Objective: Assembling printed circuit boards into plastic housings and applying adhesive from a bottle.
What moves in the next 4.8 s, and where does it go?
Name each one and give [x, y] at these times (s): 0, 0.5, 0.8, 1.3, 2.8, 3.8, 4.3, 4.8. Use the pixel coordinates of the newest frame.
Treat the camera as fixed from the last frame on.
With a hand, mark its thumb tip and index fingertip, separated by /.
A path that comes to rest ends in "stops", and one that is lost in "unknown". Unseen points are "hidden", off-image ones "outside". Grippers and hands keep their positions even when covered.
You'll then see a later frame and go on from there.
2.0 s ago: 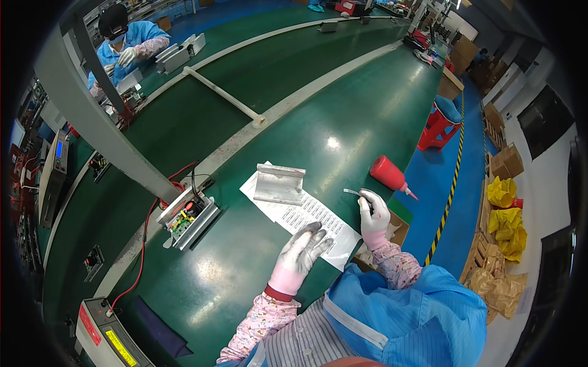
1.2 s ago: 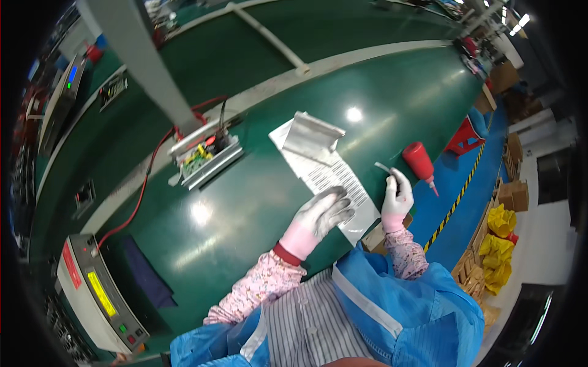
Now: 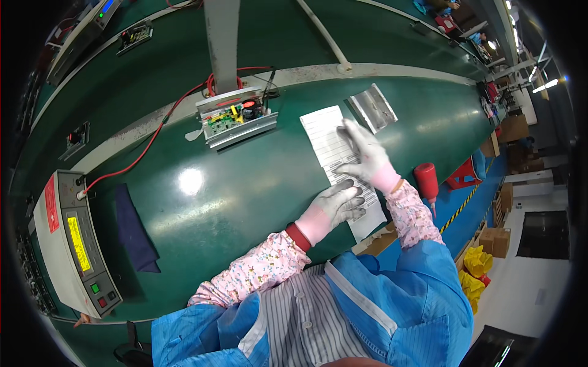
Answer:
silver metal housing cover: [373, 108] [373, 108] [373, 108] [367, 110] [317, 88] stops
long white barcode label sheet: [342, 167] [339, 166] [335, 148] [332, 162] stops
small barcode sticker: [348, 77] [326, 60] [313, 50] [386, 78] hidden [287, 123] hidden hidden
white glove with pink cuff: [331, 209] [326, 211] [328, 212] [331, 210] [330, 197] [306, 181] [328, 188] [322, 200]
left hand: [345, 192]/[352, 184] [346, 191]/[351, 183] [350, 190]/[355, 185] [352, 191]/[355, 185] [351, 181]/[356, 183] [323, 156]/[331, 149] [327, 232]/[326, 213] [452, 344]/[468, 317]
right hand: [340, 160]/[351, 118] [341, 123]/[347, 91] [322, 83]/[324, 52] [379, 108]/[390, 83] [324, 132]/[330, 97] [321, 130]/[305, 113] [333, 109]/[325, 98] [329, 117]/[319, 107]

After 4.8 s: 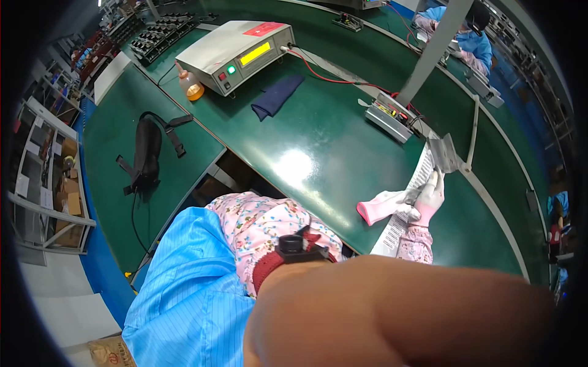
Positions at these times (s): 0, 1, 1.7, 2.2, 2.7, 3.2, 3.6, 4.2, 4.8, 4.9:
left hand: [415, 293]/[447, 281] [373, 350]/[433, 309] [520, 265]/[495, 318] [458, 301]/[419, 345] [392, 244]/[404, 254] [388, 214]/[401, 196] [394, 215]/[400, 191] [430, 263]/[442, 254] [464, 292]/[447, 326] [495, 261]/[494, 281]
right hand: [435, 179]/[435, 172] [435, 177]/[435, 169] [427, 176]/[431, 166] [418, 169]/[423, 161] [418, 171]/[423, 163] stops

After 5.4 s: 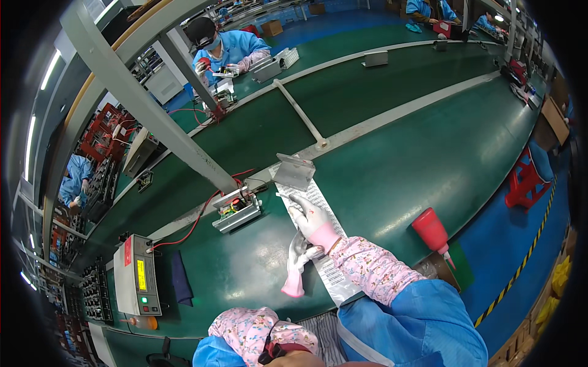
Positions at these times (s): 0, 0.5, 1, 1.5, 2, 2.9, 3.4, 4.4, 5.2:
left hand: [319, 251]/[306, 225] [329, 288]/[318, 263] [405, 288]/[413, 277] [392, 295]/[399, 287] [386, 292]/[394, 285] stops

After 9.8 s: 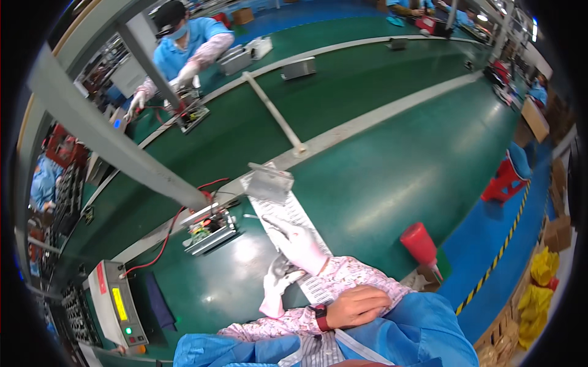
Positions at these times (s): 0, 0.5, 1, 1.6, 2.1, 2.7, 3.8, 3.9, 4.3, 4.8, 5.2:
small barcode sticker: [251, 217] [246, 216] [247, 219] [250, 204] hidden hidden [188, 318] [187, 321] hidden hidden hidden
white glove with pink cuff: [276, 284] [276, 284] [276, 284] [275, 280] [270, 273] [245, 272] [241, 273] [222, 279] [212, 259] [216, 271] [248, 263]
left hand: [379, 306]/[388, 300] [375, 308]/[384, 301] [367, 312]/[375, 303] [256, 311]/[255, 306] [274, 301]/[263, 295] [226, 297]/[242, 279] [238, 248]/[267, 236] [204, 246]/[231, 237] [226, 258]/[205, 236] [208, 268]/[192, 237] [231, 248]/[243, 234]
right hand: [272, 235]/[264, 218] [266, 233]/[258, 218] [266, 237]/[257, 223] [270, 227]/[263, 212] [276, 216]/[270, 199] [255, 287]/[224, 257] [229, 334]/[206, 319] [227, 335]/[204, 322] [210, 324]/[184, 310] [204, 325]/[183, 302] [217, 266]/[219, 258]

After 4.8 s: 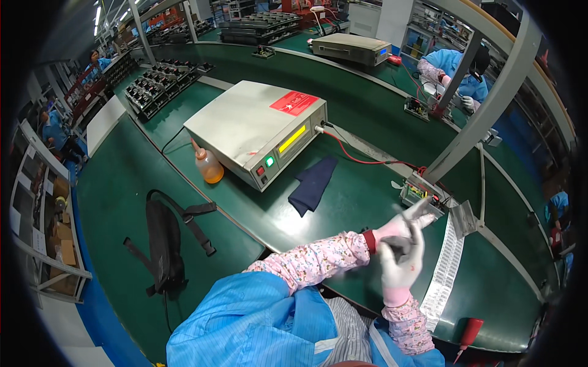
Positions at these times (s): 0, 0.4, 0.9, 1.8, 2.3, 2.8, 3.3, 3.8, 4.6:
white glove with pink cuff: [402, 226] [398, 243] [397, 244] hidden hidden hidden [377, 234] [378, 234] [381, 244]
left hand: [429, 223]/[431, 196] [416, 225]/[426, 227] [414, 223]/[426, 219] unknown
right hand: [378, 248]/[401, 220] [419, 226]/[424, 224] [414, 233]/[425, 223] [388, 222]/[414, 203] [389, 227]/[415, 209] [390, 230]/[411, 210] [386, 229]/[409, 211] [390, 228]/[412, 210] [395, 228]/[415, 215]

